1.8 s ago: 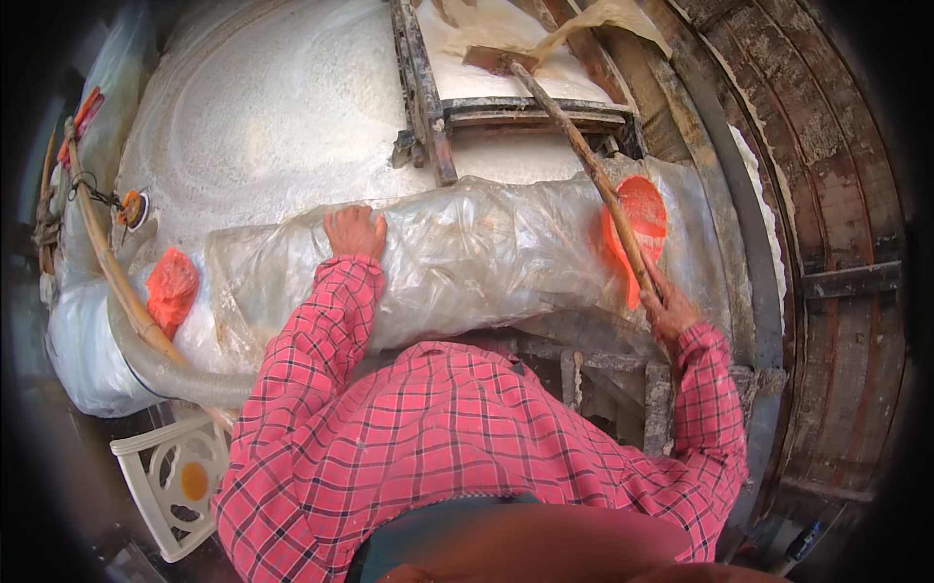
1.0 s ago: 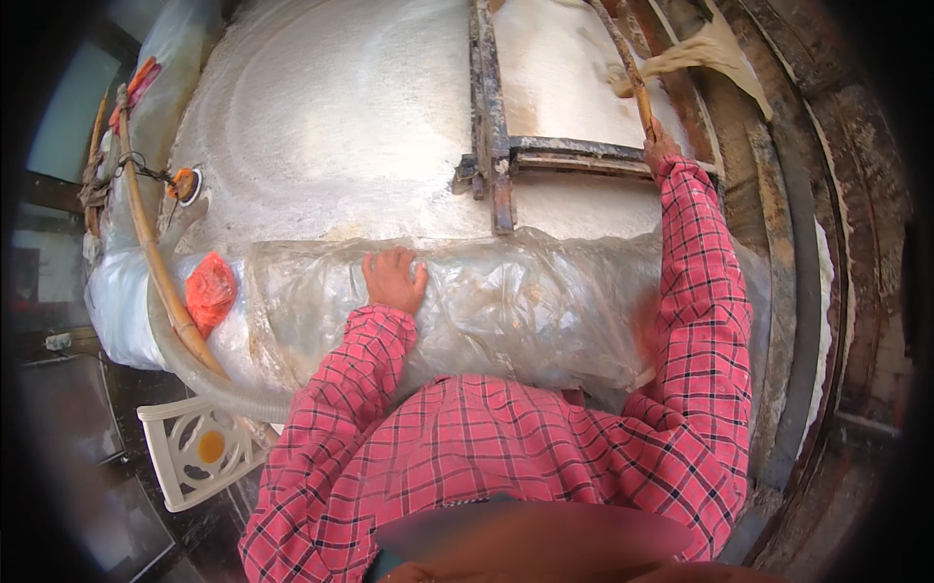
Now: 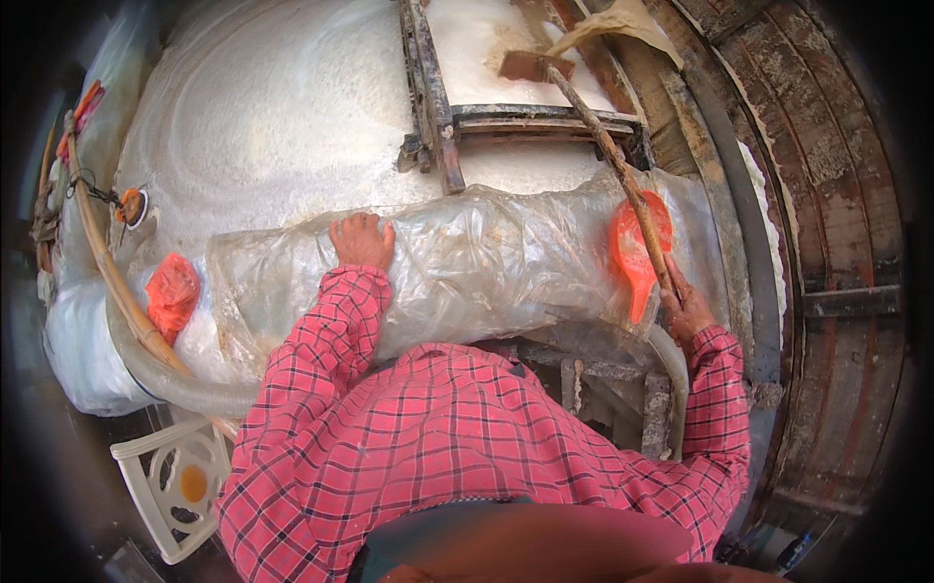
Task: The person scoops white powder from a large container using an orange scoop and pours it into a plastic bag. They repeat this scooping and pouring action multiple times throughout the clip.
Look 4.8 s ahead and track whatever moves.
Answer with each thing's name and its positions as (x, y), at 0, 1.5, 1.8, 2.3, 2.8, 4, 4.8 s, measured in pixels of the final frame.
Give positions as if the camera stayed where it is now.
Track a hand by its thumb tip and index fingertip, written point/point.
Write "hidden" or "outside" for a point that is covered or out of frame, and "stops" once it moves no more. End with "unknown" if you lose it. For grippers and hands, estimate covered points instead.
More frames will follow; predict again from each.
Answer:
long-handled wooden scraper: (614, 157) (594, 153) (606, 146) (549, 12) (559, 62) (594, 31) (608, 100)
left hand: (388, 226)/(375, 222) (397, 226)/(386, 220) (397, 221)/(385, 213) (407, 213)/(397, 203) (399, 219)/(390, 212) stops
right hand: (665, 288)/(668, 252) (648, 278)/(648, 235) (654, 285)/(656, 248) (566, 70)/(569, 52) (592, 143)/(590, 114) (624, 99)/(623, 83) (643, 185)/(643, 154)

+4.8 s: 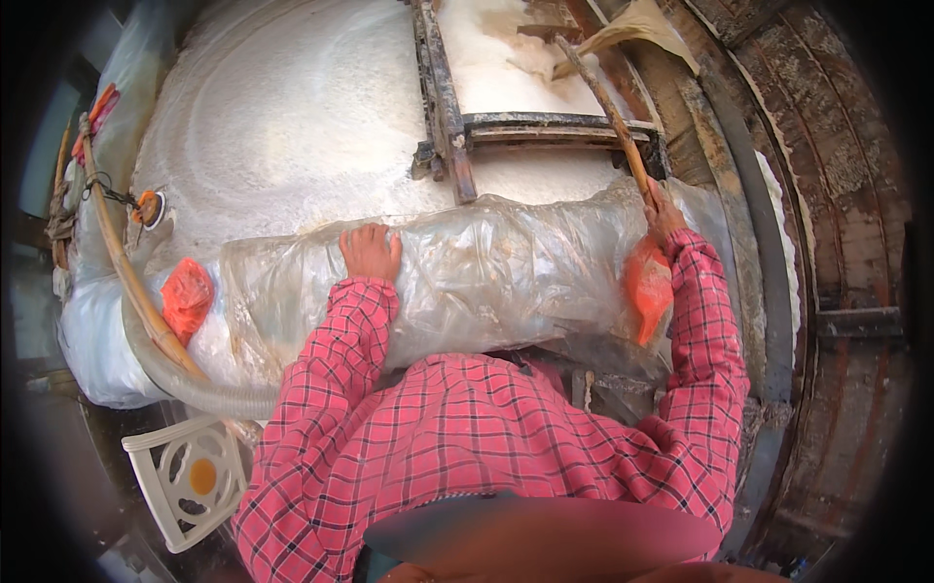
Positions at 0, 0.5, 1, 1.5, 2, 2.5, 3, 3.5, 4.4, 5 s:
long-handled wooden scraper: (610, 112) (623, 161) (612, 136) (537, 3) (548, 91) (598, 188) (582, 33) (563, 56) (640, 188) (601, 91)
left hand: (395, 239)/(384, 231) (395, 234)/(383, 227) (393, 235)/(382, 226) (402, 216)/(392, 205) (393, 237)/(383, 230) (391, 240)/(381, 232) (395, 232)/(385, 222) (392, 229)/(383, 221) (392, 238)/(381, 234) (392, 235)/(381, 226)
right hand: (644, 201)/(645, 169) (650, 246)/(653, 214) (651, 250)/(653, 215) (551, 63)/(555, 44) (592, 195)/(590, 156) (642, 331)/(649, 288) (602, 94)/(604, 68) (597, 134)/(595, 107) (684, 344)/(691, 302) (645, 168)/(642, 138)

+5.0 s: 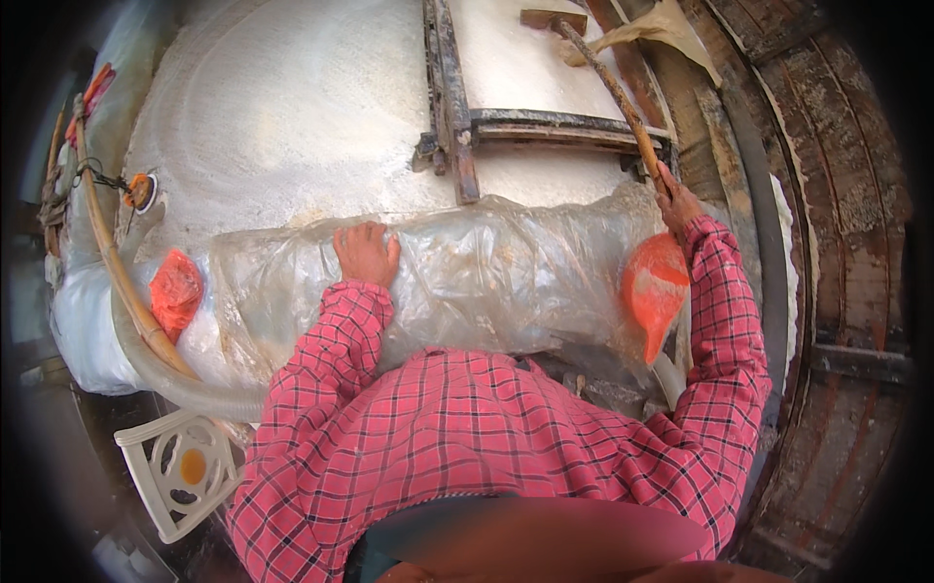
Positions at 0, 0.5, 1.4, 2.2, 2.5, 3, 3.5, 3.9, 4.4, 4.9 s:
long-handled wooden scraper: (622, 101) (589, 9) (620, 141) (662, 181) (630, 115) (613, 26) (593, 40) (613, 125) (644, 222) (640, 145)
right hand: (659, 186)/(659, 154) (610, 71)/(612, 53) (649, 245)/(652, 211) (713, 310)/(712, 271) (668, 216)/(667, 185) (634, 88)/(635, 72) (610, 110)/(614, 86) (639, 218)/(645, 186) (679, 380)/(687, 340) (687, 256)/(686, 222)

